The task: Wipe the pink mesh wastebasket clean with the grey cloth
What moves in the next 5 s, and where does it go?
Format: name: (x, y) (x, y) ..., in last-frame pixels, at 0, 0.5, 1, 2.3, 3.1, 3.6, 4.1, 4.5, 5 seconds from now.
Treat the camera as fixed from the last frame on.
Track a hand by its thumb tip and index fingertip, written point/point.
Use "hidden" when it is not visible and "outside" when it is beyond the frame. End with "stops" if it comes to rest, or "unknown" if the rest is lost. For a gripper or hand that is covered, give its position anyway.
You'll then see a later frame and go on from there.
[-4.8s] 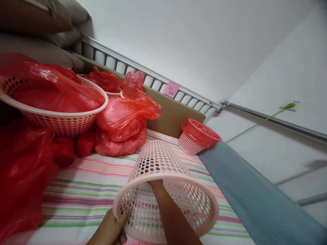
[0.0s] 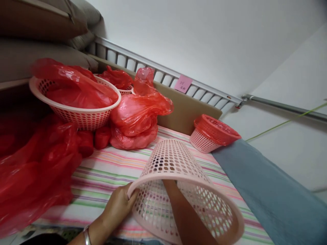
pink mesh wastebasket: (179, 188) (177, 185) (178, 194) (183, 190) (178, 183) (178, 186) (176, 183) (178, 181) (178, 186)
grey cloth: (161, 196) (172, 179) (154, 196) (159, 196) (171, 176) (148, 210) (167, 179) (163, 176) (154, 205)
left hand: (138, 188)/(139, 195) (137, 188)/(140, 192) (141, 199)/(144, 195) (150, 198)/(149, 212) (139, 188)/(136, 202) (138, 188)/(141, 195) (136, 185)/(135, 195) (146, 199)/(143, 213) (146, 195)/(143, 208)
right hand: (160, 166)/(159, 162) (157, 166)/(158, 161) (154, 198)/(157, 185) (156, 195)/(158, 188) (158, 160)/(159, 157) (150, 221)/(152, 207) (157, 168)/(158, 164) (157, 163)/(158, 161) (154, 215)/(155, 202)

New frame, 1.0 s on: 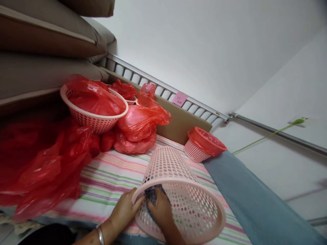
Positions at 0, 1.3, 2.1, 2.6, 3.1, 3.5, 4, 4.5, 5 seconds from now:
pink mesh wastebasket: (174, 192) (178, 190) (174, 183) (173, 186) (172, 183) (173, 183) (174, 186) (175, 184) (175, 183)
grey cloth: (153, 195) (157, 195) (167, 180) (147, 206) (164, 181) (160, 179) (153, 202) (166, 179) (166, 178)
left hand: (143, 195)/(145, 193) (150, 196)/(148, 210) (141, 186)/(138, 198) (140, 186)/(141, 193) (138, 183)/(137, 192) (146, 197)/(142, 210) (146, 193)/(143, 206) (146, 192)/(142, 202) (133, 181)/(135, 193)
right hand: (152, 198)/(154, 187) (153, 196)/(155, 190) (156, 165)/(156, 162) (147, 218)/(149, 206) (155, 172)/(156, 168) (155, 168)/(155, 166) (151, 212)/(153, 202) (157, 170)/(157, 167) (163, 186)/(160, 188)

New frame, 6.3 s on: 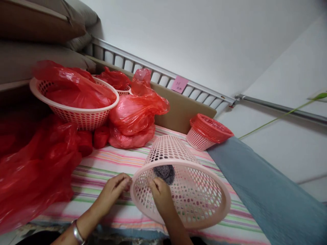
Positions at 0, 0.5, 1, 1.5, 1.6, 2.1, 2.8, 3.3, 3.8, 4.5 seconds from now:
pink mesh wastebasket: (176, 177) (176, 174) (177, 179) (178, 178) (174, 175) (172, 178) (172, 178) (180, 186) (185, 186) (177, 181)
grey cloth: (165, 174) (165, 169) (153, 202) (173, 175) (169, 173) (149, 193) (170, 176) (153, 199) (151, 200) (149, 200)
left hand: (130, 177)/(133, 183) (150, 194)/(149, 206) (148, 192)/(148, 199) (144, 186)/(142, 198) (140, 184)/(139, 194) (136, 186)/(137, 194) (136, 186)/(138, 189) (149, 197)/(146, 206) (147, 194)/(147, 201) (141, 188)/(139, 195)
right hand: (151, 177)/(149, 186) (155, 163)/(157, 157) (154, 209)/(154, 204) (157, 162)/(157, 158) (156, 160)/(155, 156) (149, 197)/(151, 189) (156, 161)/(155, 157) (155, 199)/(155, 188) unknown

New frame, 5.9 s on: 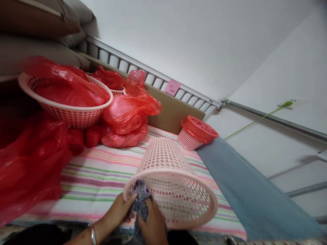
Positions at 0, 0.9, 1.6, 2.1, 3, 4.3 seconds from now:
pink mesh wastebasket: (168, 180) (147, 184) (154, 190) (154, 193) (156, 191) (156, 192)
grey cloth: (142, 203) (142, 188) (137, 197) (129, 200) (135, 186) (144, 192)
left hand: (137, 191)/(136, 202) (117, 211)/(118, 218) (121, 212)/(118, 218) (111, 204)/(113, 194) (113, 205)/(116, 198) (116, 206)/(117, 202)
right hand: (143, 215)/(142, 200) (144, 194)/(149, 177) (149, 226)/(140, 196) (133, 204)/(131, 186) (135, 184)/(137, 170) (141, 176)/(143, 170)

